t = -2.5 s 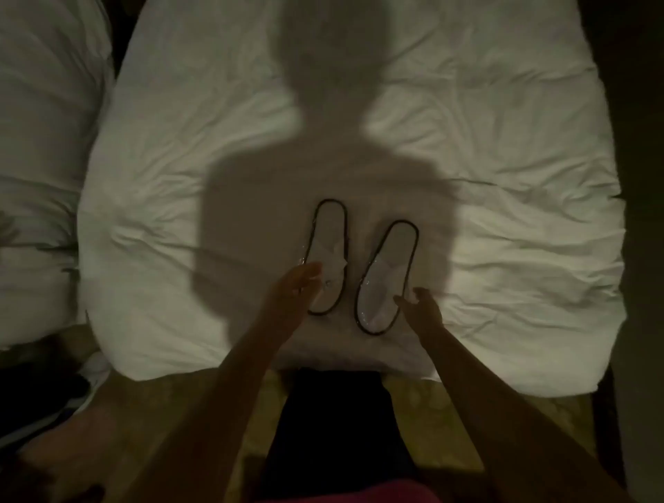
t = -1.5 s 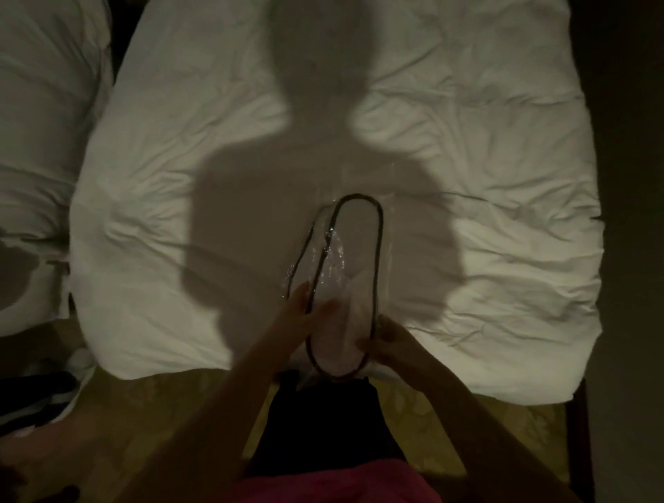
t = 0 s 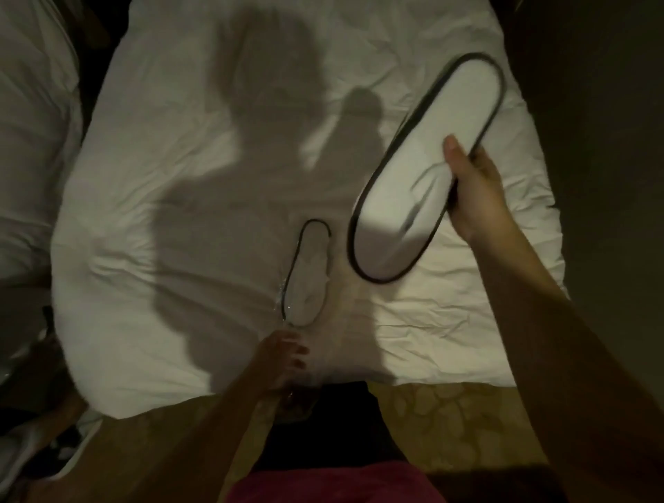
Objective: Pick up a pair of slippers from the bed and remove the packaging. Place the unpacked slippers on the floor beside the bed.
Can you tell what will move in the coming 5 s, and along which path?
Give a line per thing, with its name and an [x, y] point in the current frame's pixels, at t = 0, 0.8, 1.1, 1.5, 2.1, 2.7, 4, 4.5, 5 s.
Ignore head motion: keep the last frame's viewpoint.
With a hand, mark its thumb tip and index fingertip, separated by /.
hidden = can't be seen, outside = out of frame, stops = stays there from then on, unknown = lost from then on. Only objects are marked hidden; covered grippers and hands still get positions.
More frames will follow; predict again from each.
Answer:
white slipper with dark trim: [425, 169] [411, 288] [396, 279] [408, 255] [554, 268] outside [552, 294] [477, 310] [464, 308]
white slipper with dark trim: hidden hidden hidden hidden [648, 336] outside [596, 288] [503, 308] [487, 306]
clear plastic slipper bag: [311, 353] [331, 282] [329, 288] stops
left hand: [291, 341]/[299, 340] [325, 276]/[322, 267] [380, 297]/[372, 283] [400, 270]/[397, 255] [560, 288]/[563, 285] outside [567, 296]/[548, 294] [482, 313]/[470, 309] [469, 312]/[454, 305]
right hand: [444, 146]/[441, 139] [426, 251]/[427, 248] [425, 245]/[415, 246] [423, 268]/[441, 262] [618, 315]/[564, 319] outside [603, 290]/[606, 285] [507, 313]/[510, 311] [488, 314]/[502, 309]

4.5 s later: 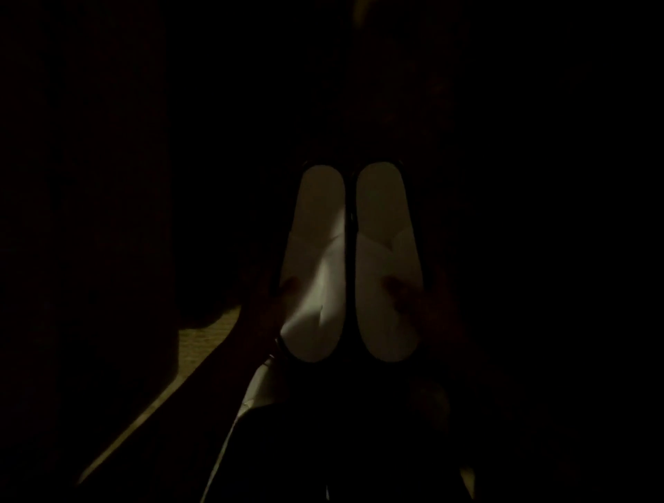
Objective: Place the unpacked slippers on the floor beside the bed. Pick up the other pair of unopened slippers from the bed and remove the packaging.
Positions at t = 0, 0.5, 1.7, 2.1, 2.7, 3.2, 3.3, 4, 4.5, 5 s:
white slipper with dark trim: [315, 262] [308, 251] hidden hidden hidden hidden hidden hidden hidden hidden
white slipper with dark trim: [387, 261] [368, 248] hidden hidden hidden hidden hidden hidden hidden hidden
left hand: [296, 281]/[280, 265] [294, 268]/[264, 246] unknown
right hand: [386, 281]/[410, 270] [360, 269]/[407, 256] unknown

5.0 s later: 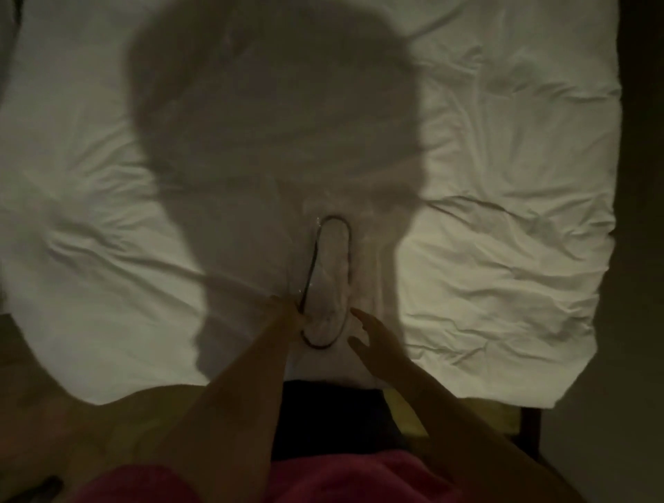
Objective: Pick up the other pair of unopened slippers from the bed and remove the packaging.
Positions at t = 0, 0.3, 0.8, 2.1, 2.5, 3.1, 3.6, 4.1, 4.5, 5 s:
white slipper with dark trim and logo: [327, 282] [312, 278] [298, 278] [314, 325] [353, 256] [397, 262] [380, 293] [341, 272] [350, 277] [382, 279]
white slipper with dark trim and logo: hidden hidden hidden hidden hidden hidden hidden hidden [320, 271] [262, 292]
clear plastic slipper bag: [327, 280] [311, 277] [293, 286] [303, 359] [298, 357] [268, 301] [283, 272] stops
left hand: [312, 314]/[292, 305] [291, 313]/[277, 292] [251, 337]/[254, 308] [251, 385]/[260, 346] [267, 367]/[274, 343] [246, 321]/[253, 314] [345, 317]/[343, 313] [322, 295]/[322, 289] [317, 299]/[342, 301] [247, 287]/[250, 292]
right hand: [349, 337]/[352, 307] [339, 338]/[344, 310] [364, 246]/[384, 216] [366, 265]/[363, 261] [374, 255]/[379, 220] [417, 236]/[420, 222] [404, 261]/[410, 249] [341, 311]/[375, 265] [350, 336]/[357, 286] [397, 319]/[408, 289]

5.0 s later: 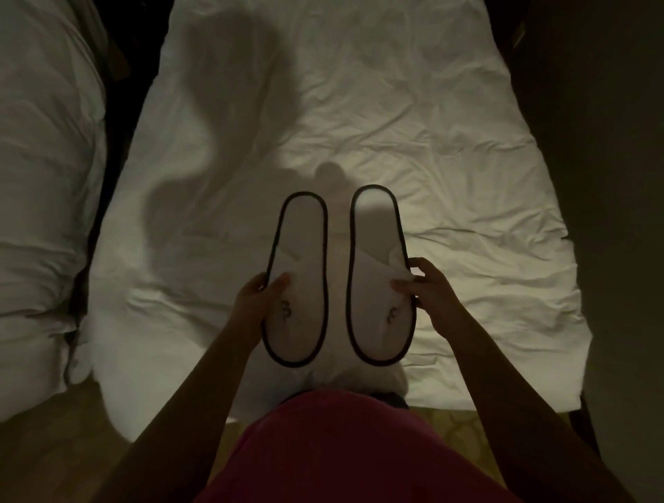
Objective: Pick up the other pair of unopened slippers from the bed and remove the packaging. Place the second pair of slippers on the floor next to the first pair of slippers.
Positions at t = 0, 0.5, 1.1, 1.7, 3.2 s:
white slipper with dark trim and logo: [380, 276] [341, 298] [137, 449] outside [122, 349]
white slipper with dark trim and logo: [297, 279] [277, 323] outside outside [86, 350]
left hand: [287, 276]/[289, 279] [269, 322]/[266, 322] outside outside [80, 348]/[82, 345]
right hand: [389, 285]/[395, 268] [351, 300]/[355, 281] [150, 441]/[143, 420] outside [124, 354]/[138, 343]

